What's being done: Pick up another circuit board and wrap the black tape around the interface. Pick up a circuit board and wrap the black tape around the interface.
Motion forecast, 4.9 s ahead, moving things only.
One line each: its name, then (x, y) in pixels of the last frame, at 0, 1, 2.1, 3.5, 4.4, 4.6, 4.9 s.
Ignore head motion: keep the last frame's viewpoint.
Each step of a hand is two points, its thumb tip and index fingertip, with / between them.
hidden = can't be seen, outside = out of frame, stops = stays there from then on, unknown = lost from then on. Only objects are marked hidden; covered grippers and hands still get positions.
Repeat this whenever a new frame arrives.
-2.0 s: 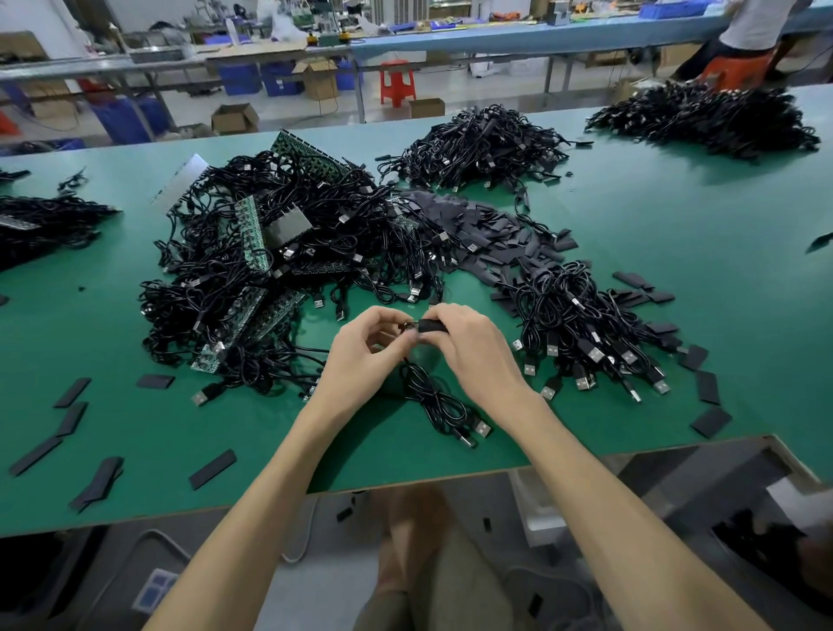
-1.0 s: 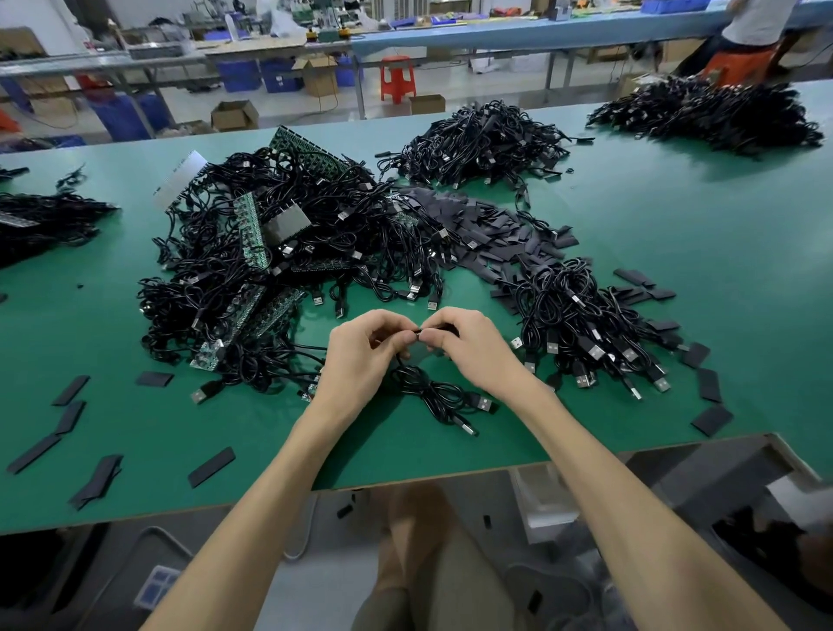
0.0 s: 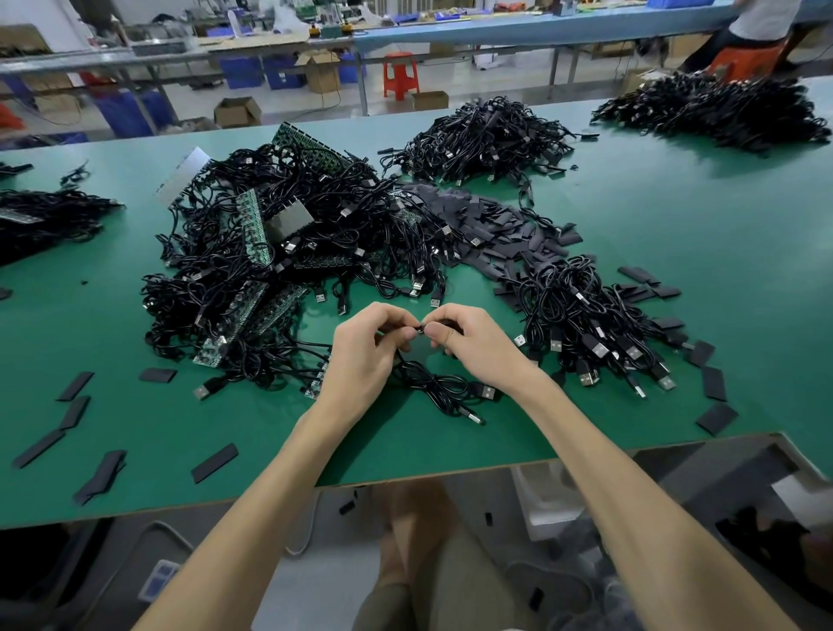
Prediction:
black USB cable with small circuit board: (440, 380) (441, 382) (440, 382) (564, 293) hidden hidden hidden
green circuit board panel with black cables: (281, 367) (281, 367) (281, 367) (281, 367) (346, 339) (367, 344) (376, 349)
black USB cable with small circuit board: (444, 399) (444, 399) (444, 399) (444, 399) (459, 391) (486, 401) (493, 407)
left hand: (405, 333)/(412, 328) (412, 328)/(412, 327) (411, 327)/(409, 327) (506, 254)/(507, 246) (391, 307)/(379, 311) (417, 303)/(406, 306) (422, 313)/(419, 307)
right hand: (427, 326)/(422, 332) (428, 325)/(423, 327) (433, 317)/(428, 313) (460, 303)/(453, 312) (430, 310)/(427, 313) (420, 319)/(420, 318) (422, 326)/(429, 341)

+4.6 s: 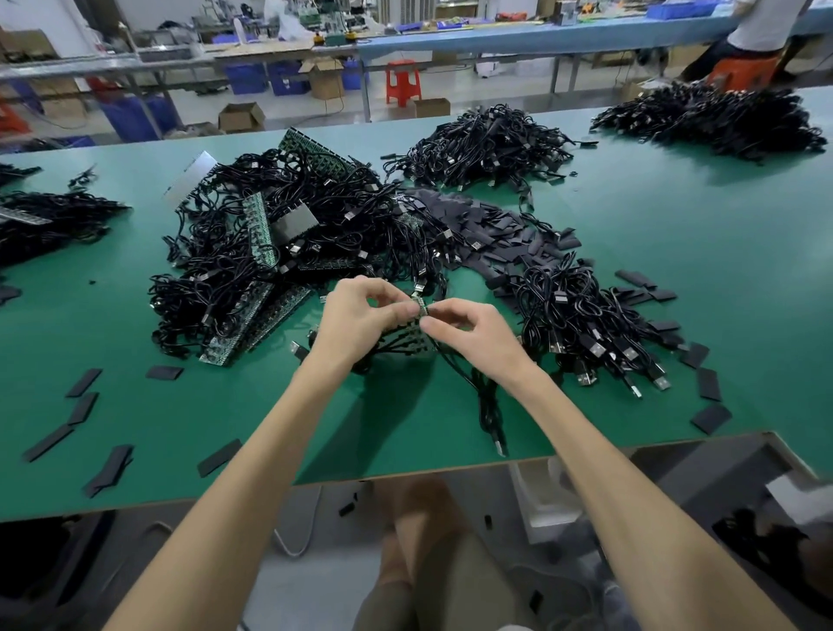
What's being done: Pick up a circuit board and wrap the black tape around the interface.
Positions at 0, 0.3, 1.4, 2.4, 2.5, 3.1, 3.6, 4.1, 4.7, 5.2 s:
green circuit board panel with black cables: (371, 342) (379, 347) (389, 351) (393, 349) (394, 349) (397, 349) (397, 347) (404, 328) (387, 336) (331, 335)
black USB cable with small circuit board: (485, 397) (492, 404) (496, 405) (493, 405) (491, 402) (494, 403) (484, 398) (426, 281) (381, 490) (414, 473)
left hand: (419, 304)/(408, 307) (424, 314)/(421, 308) (417, 319)/(423, 318) (418, 312)/(418, 316) (415, 310)/(417, 315) (419, 297)/(419, 318) (416, 298)/(413, 308) (406, 239)/(404, 242) (469, 381)/(455, 389) (426, 353)/(411, 363)
right hand: (422, 319)/(422, 318) (423, 327)/(430, 341) (431, 325)/(451, 337) (426, 321)/(432, 337) (423, 322)/(427, 334) (422, 334)/(432, 338) (420, 330)/(434, 336) (448, 299)/(445, 317) (447, 299)/(441, 317) (417, 322)/(409, 326)

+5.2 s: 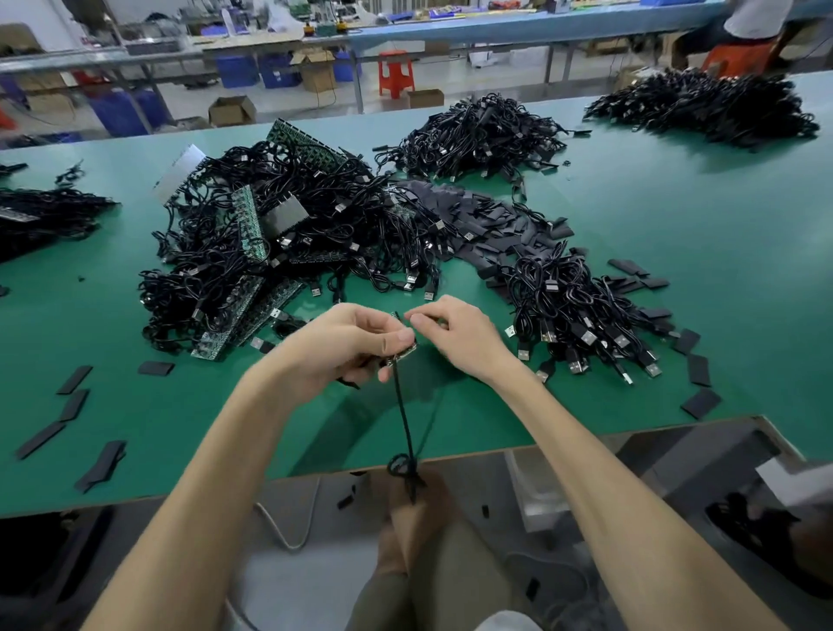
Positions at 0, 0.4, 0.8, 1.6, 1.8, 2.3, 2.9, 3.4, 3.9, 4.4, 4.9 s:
black USB cable with small circuit board: (405, 462) (404, 463) (464, 522) (414, 350) (412, 347) (414, 339) (413, 346) (407, 354) (402, 353) (406, 363) (389, 358)
black USB cable with small circuit board: hidden hidden hidden (480, 391) (480, 384) (480, 394) (482, 404) (483, 405) (483, 405) (457, 384) (457, 384)
left hand: (417, 343)/(402, 354) (454, 399)/(448, 401) (512, 481)/(509, 480) (432, 302)/(432, 291) (430, 303)/(423, 281) (428, 308)/(423, 307) (424, 318)/(417, 318) (421, 322)/(414, 324) (414, 311)/(409, 313) (443, 292)/(451, 296) (402, 310)/(402, 318)
right hand: (409, 313)/(401, 317) (410, 316)/(405, 327) (413, 315)/(410, 324) (443, 282)/(428, 299) (445, 295)/(442, 279) (428, 307)/(437, 307) (428, 316)/(435, 317) (426, 318)/(436, 320) (432, 308)/(436, 310) (463, 296)/(469, 270) (456, 304)/(463, 295)

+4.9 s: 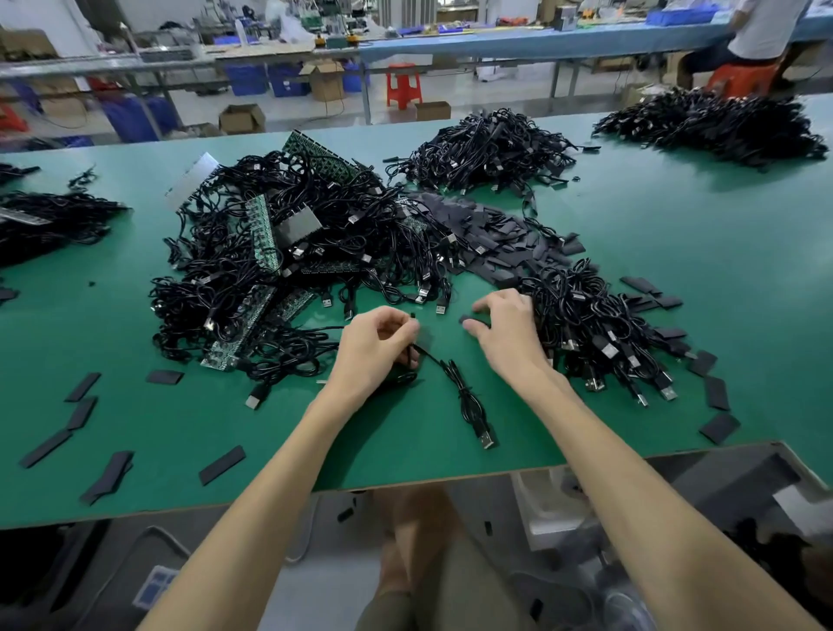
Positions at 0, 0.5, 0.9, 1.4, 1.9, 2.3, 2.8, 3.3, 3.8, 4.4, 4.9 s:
black tape sleeve: (469, 319) (460, 326) (450, 324) (456, 314) (454, 313) (456, 310) (450, 318) (454, 318) (448, 329) stops
left hand: (415, 324)/(414, 332) (431, 345)/(429, 327) (429, 329)/(426, 319) (419, 323)/(413, 313) (413, 315)/(425, 331) (421, 325)/(425, 339) (421, 325)/(428, 341) (422, 329)/(437, 335) (410, 330)/(428, 339) (419, 327)/(427, 336) (430, 342)/(428, 330)
right hand: (468, 318)/(476, 309) (458, 322)/(462, 311) (452, 315)/(450, 318) (456, 317)/(445, 306) (457, 320)/(448, 300) (462, 314)/(452, 302) (451, 323)/(441, 313) (449, 323)/(444, 312) (439, 331)/(438, 325) stops

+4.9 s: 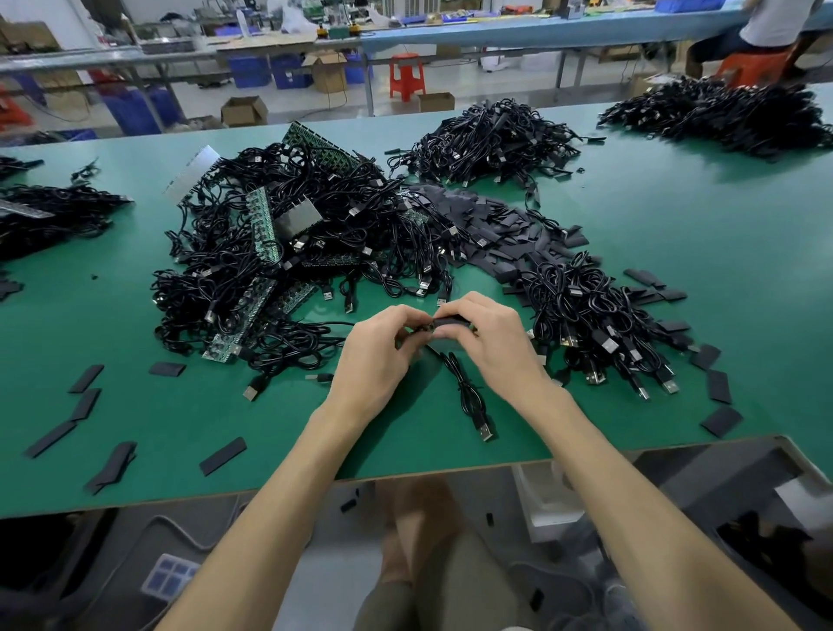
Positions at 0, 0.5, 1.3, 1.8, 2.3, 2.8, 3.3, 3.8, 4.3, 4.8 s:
black USB cable with small circuit board: (397, 351) (402, 342) (404, 341) (404, 344) (406, 345) (404, 340) (405, 342) (403, 339) (403, 318) (564, 281)
black tape sleeve: (450, 321) (455, 320) (455, 326) (454, 332) (454, 333) (447, 319) (445, 323) (445, 321) (421, 303) hidden
left hand: (430, 335)/(428, 323) (428, 327)/(414, 325) (423, 329)/(432, 318) (419, 332)/(431, 323) (425, 333)/(426, 332) (419, 324)/(419, 326) (416, 328)/(421, 332) (427, 329)/(423, 327) (421, 317)/(420, 317) (577, 231)/(575, 241)
right hand: (438, 327)/(438, 318) (439, 322)/(438, 317) (439, 328)/(436, 327) (435, 337)/(432, 330) (432, 343)/(431, 334) (442, 325)/(444, 313) (438, 331)/(442, 321) (462, 306)/(449, 313) (497, 283)/(473, 287) (473, 332)/(463, 335)

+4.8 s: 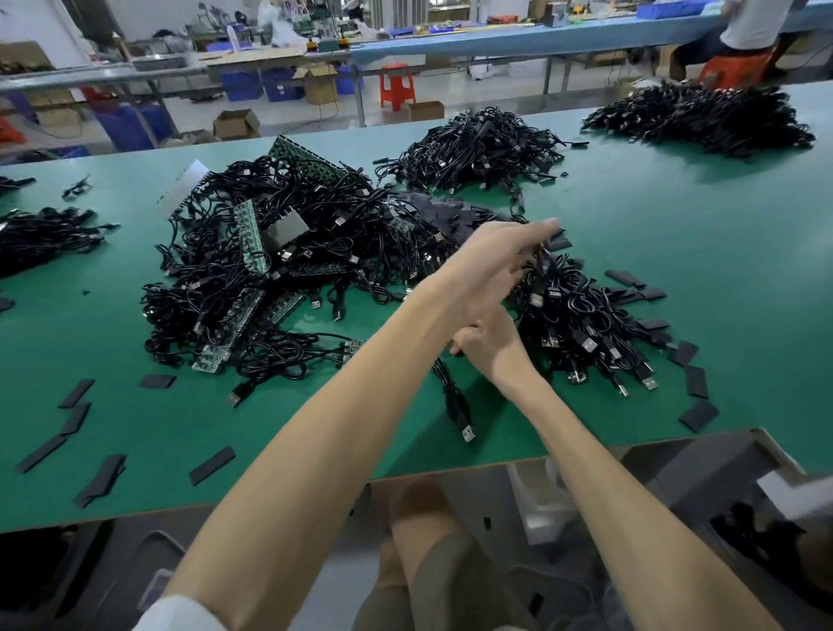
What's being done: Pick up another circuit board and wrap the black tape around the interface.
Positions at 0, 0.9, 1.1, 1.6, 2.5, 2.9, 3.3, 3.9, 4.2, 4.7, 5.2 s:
black USB cable with small circuit board: (453, 396) (466, 390) (471, 386) (455, 373) (372, 433) stops
black tape sleeve: hidden hidden hidden hidden hidden (437, 336) (438, 321) (433, 326) (431, 329) (444, 316) (446, 315)
left hand: (550, 235)/(549, 244) (378, 310)/(391, 293) (408, 322)/(408, 294) (381, 304)/(385, 304) (408, 325)/(424, 339) (416, 331)/(426, 341) (411, 334)/(424, 346) (420, 336)/(415, 359) (415, 332)/(410, 359) (414, 332)/(429, 343) (415, 334)/(432, 337)
right hand: (457, 336)/(446, 339) (431, 330)/(424, 331) (435, 323)/(429, 321) (456, 325)/(463, 290) (449, 325)/(443, 313) (430, 321)/(429, 332) (434, 315)/(431, 315) (419, 327)/(427, 319) (422, 331)/(423, 317) (437, 315)/(440, 311) (437, 317)/(440, 311)

